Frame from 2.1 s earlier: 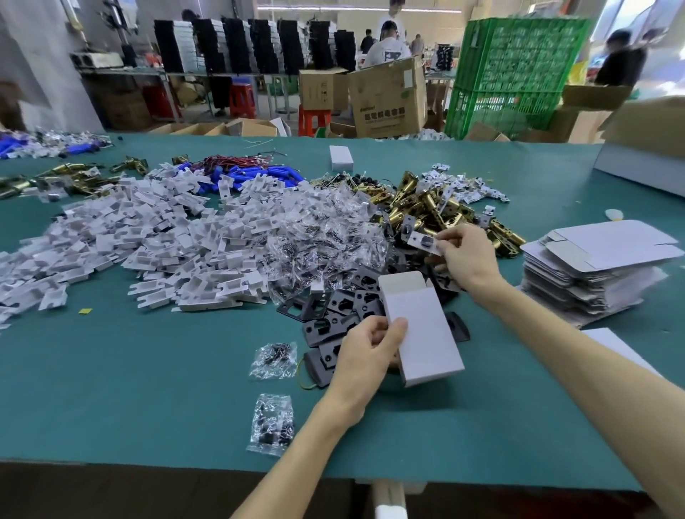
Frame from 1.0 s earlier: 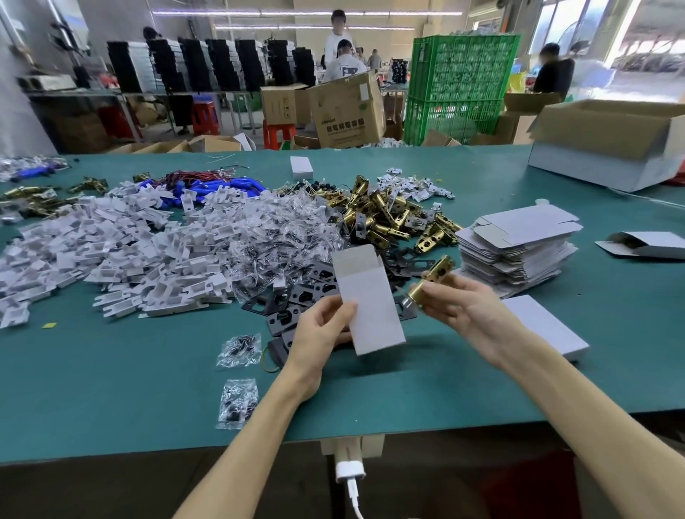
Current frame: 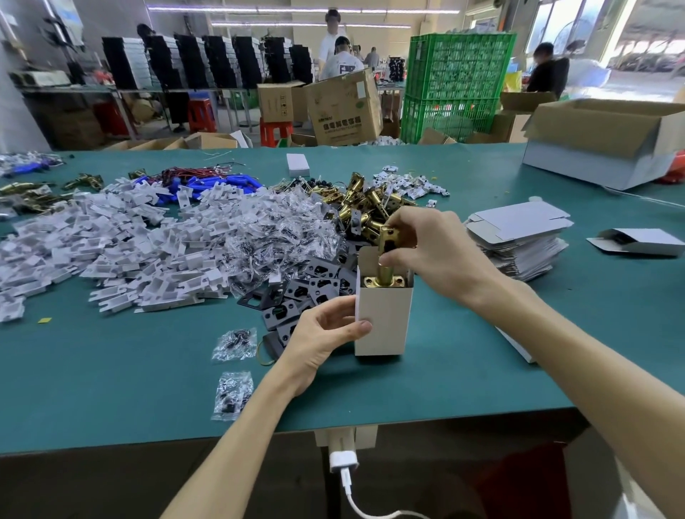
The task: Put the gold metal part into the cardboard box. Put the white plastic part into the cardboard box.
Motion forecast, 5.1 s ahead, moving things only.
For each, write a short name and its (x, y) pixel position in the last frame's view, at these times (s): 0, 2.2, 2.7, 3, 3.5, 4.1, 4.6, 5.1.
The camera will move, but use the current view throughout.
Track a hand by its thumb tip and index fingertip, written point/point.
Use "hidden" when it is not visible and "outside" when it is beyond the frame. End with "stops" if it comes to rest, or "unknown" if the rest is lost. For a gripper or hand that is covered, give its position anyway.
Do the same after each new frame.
white cardboard box: (383, 314) hidden hidden hidden (378, 313) (380, 314) (381, 323) (384, 297)
white plastic part: hidden hidden (214, 326) (246, 271) (351, 254) hidden hidden hidden
right hand: (380, 259)/(385, 237) (240, 308)/(223, 282) (207, 327)/(226, 301) (249, 268)/(246, 264) (348, 249)/(351, 239) (387, 260)/(377, 268) (342, 262)/(336, 262) (327, 282)/(321, 288)

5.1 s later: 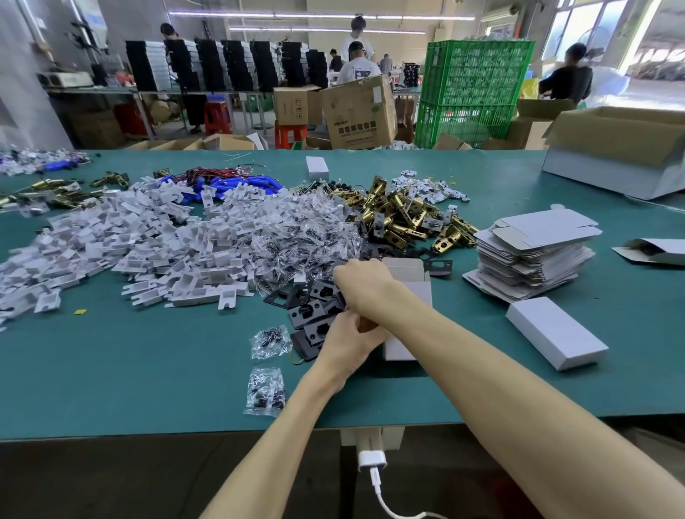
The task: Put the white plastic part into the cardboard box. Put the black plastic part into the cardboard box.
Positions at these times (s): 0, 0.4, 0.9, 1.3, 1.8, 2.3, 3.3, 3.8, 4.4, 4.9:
white cardboard box: (412, 300) (411, 298) (409, 325) (409, 316) (409, 318) (409, 318) (409, 306) (409, 312) stops
black plastic plate: hidden hidden (346, 284) (388, 246) (402, 275) hidden hidden hidden hidden hidden
small clear bag of accessories: hidden hidden hidden hidden hidden hidden hidden (292, 268) (348, 244) (403, 273)
left hand: (395, 321)/(393, 315) (393, 322)/(391, 315) (396, 321)/(394, 314) (397, 320)/(392, 311) (399, 322)/(395, 309) (399, 322)/(395, 309) (386, 328)/(381, 324) unknown
right hand: (355, 283)/(350, 288) (357, 285)/(350, 284) (353, 276)/(337, 274) (392, 241)/(394, 234) (411, 274)/(400, 267) (394, 282)/(401, 289) (284, 281)/(276, 270) (299, 275)/(298, 267) (338, 239)/(351, 240) (406, 269)/(403, 264)

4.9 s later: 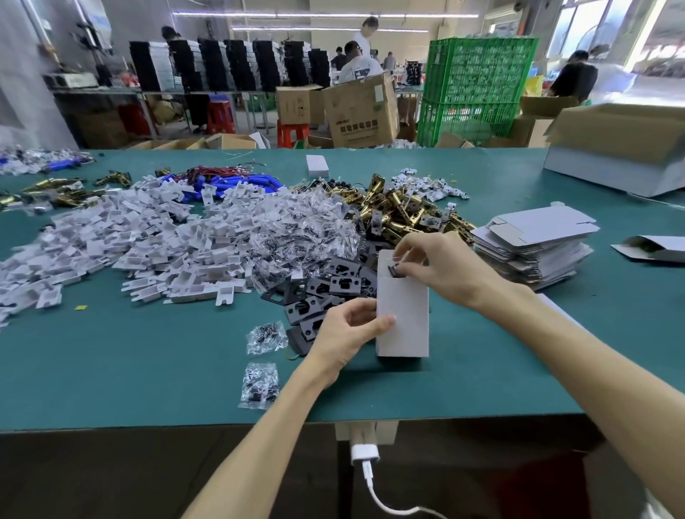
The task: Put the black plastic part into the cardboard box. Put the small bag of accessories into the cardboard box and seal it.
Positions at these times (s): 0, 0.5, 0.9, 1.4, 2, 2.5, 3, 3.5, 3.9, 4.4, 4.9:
white cardboard box: (404, 312) (403, 312) (401, 310) (395, 329) (392, 344) (395, 347) (396, 348) (396, 350) (405, 364) stops
left hand: (393, 317)/(388, 305) (393, 316)/(389, 302) (390, 313)/(384, 290) (381, 307)/(379, 283) (379, 311)/(379, 307) (384, 310)/(372, 274) (383, 312)/(392, 307) (386, 314)/(390, 288) (379, 305)/(391, 321) (386, 310)/(392, 311) (387, 316)/(385, 318)
right hand: (400, 266)/(396, 260) (404, 271)/(432, 291) (415, 279)/(427, 255) (410, 311)/(410, 290) (408, 308)/(407, 316) (406, 309)/(415, 292) (407, 312)/(405, 310) (407, 312)/(414, 301) (402, 319)/(404, 318) (398, 322)/(403, 317) (398, 322)/(399, 311)

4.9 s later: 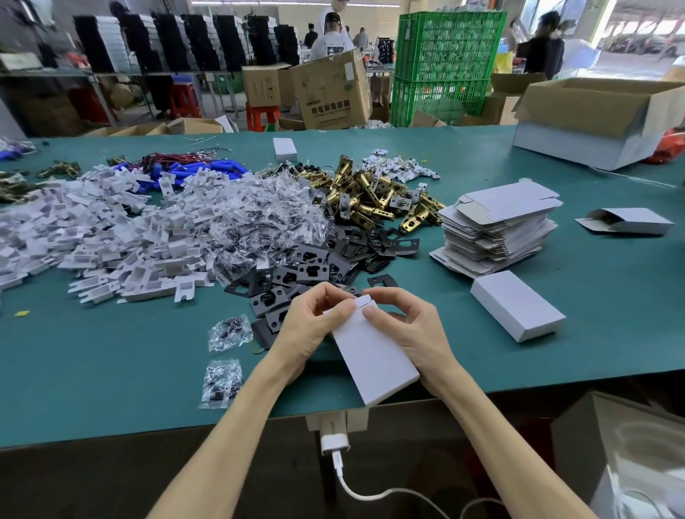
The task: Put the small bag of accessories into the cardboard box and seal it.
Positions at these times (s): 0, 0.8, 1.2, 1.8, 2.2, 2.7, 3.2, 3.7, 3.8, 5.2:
white cardboard box: (375, 352) (381, 344) (382, 343) (382, 344) (371, 342) (426, 324) (439, 321) (434, 311) (443, 316) (493, 307)
left hand: (353, 303)/(352, 305) (360, 306)/(368, 294) (361, 305)/(368, 297) (358, 305)/(368, 297) (359, 303)/(366, 293) (345, 296)/(361, 292) (339, 292)/(356, 287) (342, 296)/(359, 292) stops
right hand: (365, 308)/(366, 297) (379, 300)/(381, 298) (384, 296)/(385, 296) (382, 295)/(383, 298) (360, 311)/(373, 277) (402, 336)/(379, 288) (373, 309)/(387, 274) (400, 356)/(396, 291) (429, 366)/(410, 298) (419, 298)/(440, 271)

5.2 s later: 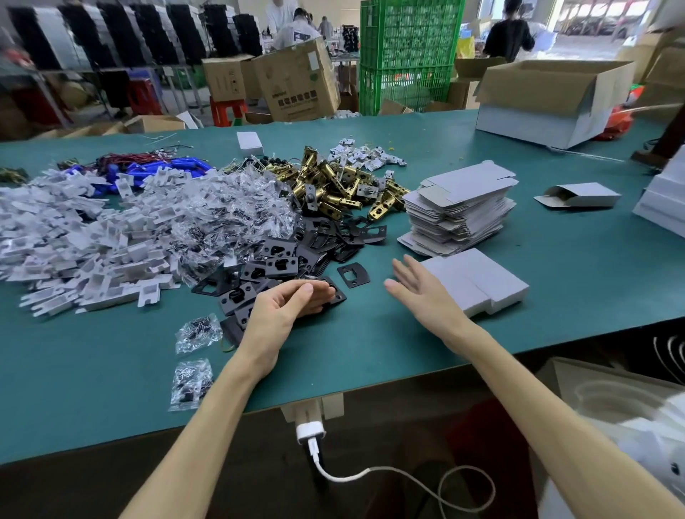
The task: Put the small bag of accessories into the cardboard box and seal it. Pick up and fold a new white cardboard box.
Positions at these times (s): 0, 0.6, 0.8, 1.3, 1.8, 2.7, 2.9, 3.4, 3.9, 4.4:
white cardboard box: (455, 286) (475, 285) (465, 285) (472, 293) (494, 284) (504, 280) stops
white cardboard box: (488, 278) (488, 278) (488, 278) (522, 281) (537, 272) (544, 266) stops
white folding cardboard box: (466, 182) (466, 182) (466, 182) (466, 182) (466, 182) (468, 181) (463, 182) (325, 220) (281, 270) (269, 264)
left hand: (309, 286)/(327, 285) (310, 288)/(328, 288) (309, 288)/(327, 288) (310, 290)/(327, 289) (310, 289)/(328, 289) (307, 287)/(324, 289) (308, 286)/(324, 287) (284, 266)/(316, 276) (261, 258)/(296, 255) (287, 275)/(289, 250)
right hand: (386, 283)/(405, 255) (399, 282)/(397, 246) (424, 279)/(423, 259) (435, 286)/(438, 261) (459, 279)/(463, 259) (438, 208)/(459, 194) (465, 205)/(460, 215) (366, 241)/(348, 216) (335, 307)/(307, 272) (327, 291)/(324, 271)

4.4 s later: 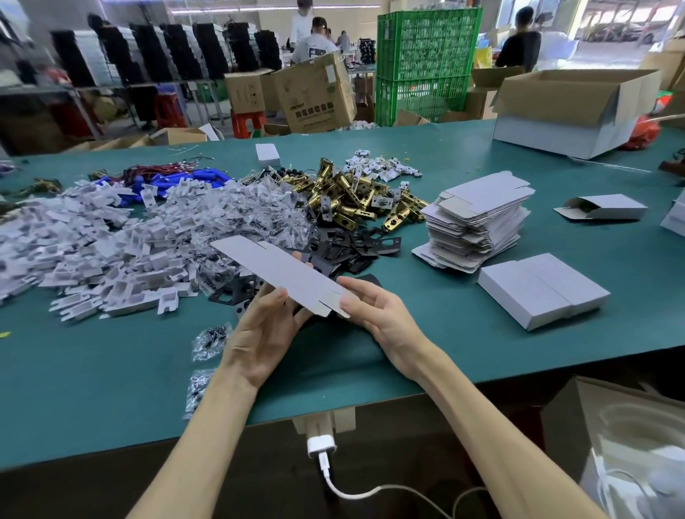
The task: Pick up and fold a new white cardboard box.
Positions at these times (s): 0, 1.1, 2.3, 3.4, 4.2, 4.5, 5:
white folding cardboard box: (284, 275) (297, 287) (329, 311) (345, 311) (339, 320) (337, 327) (339, 337)
left hand: (301, 287)/(303, 261) (303, 291)/(319, 286) (310, 290)/(325, 296) (321, 301)/(333, 305) (325, 296)/(323, 277) (325, 296)/(330, 283) (320, 295)/(313, 273)
right hand: (341, 302)/(338, 282) (337, 304)/(336, 300) (349, 300)/(338, 301) (366, 285)/(350, 300) (345, 286)/(342, 270) (356, 289)/(343, 293) (350, 293)/(350, 278)

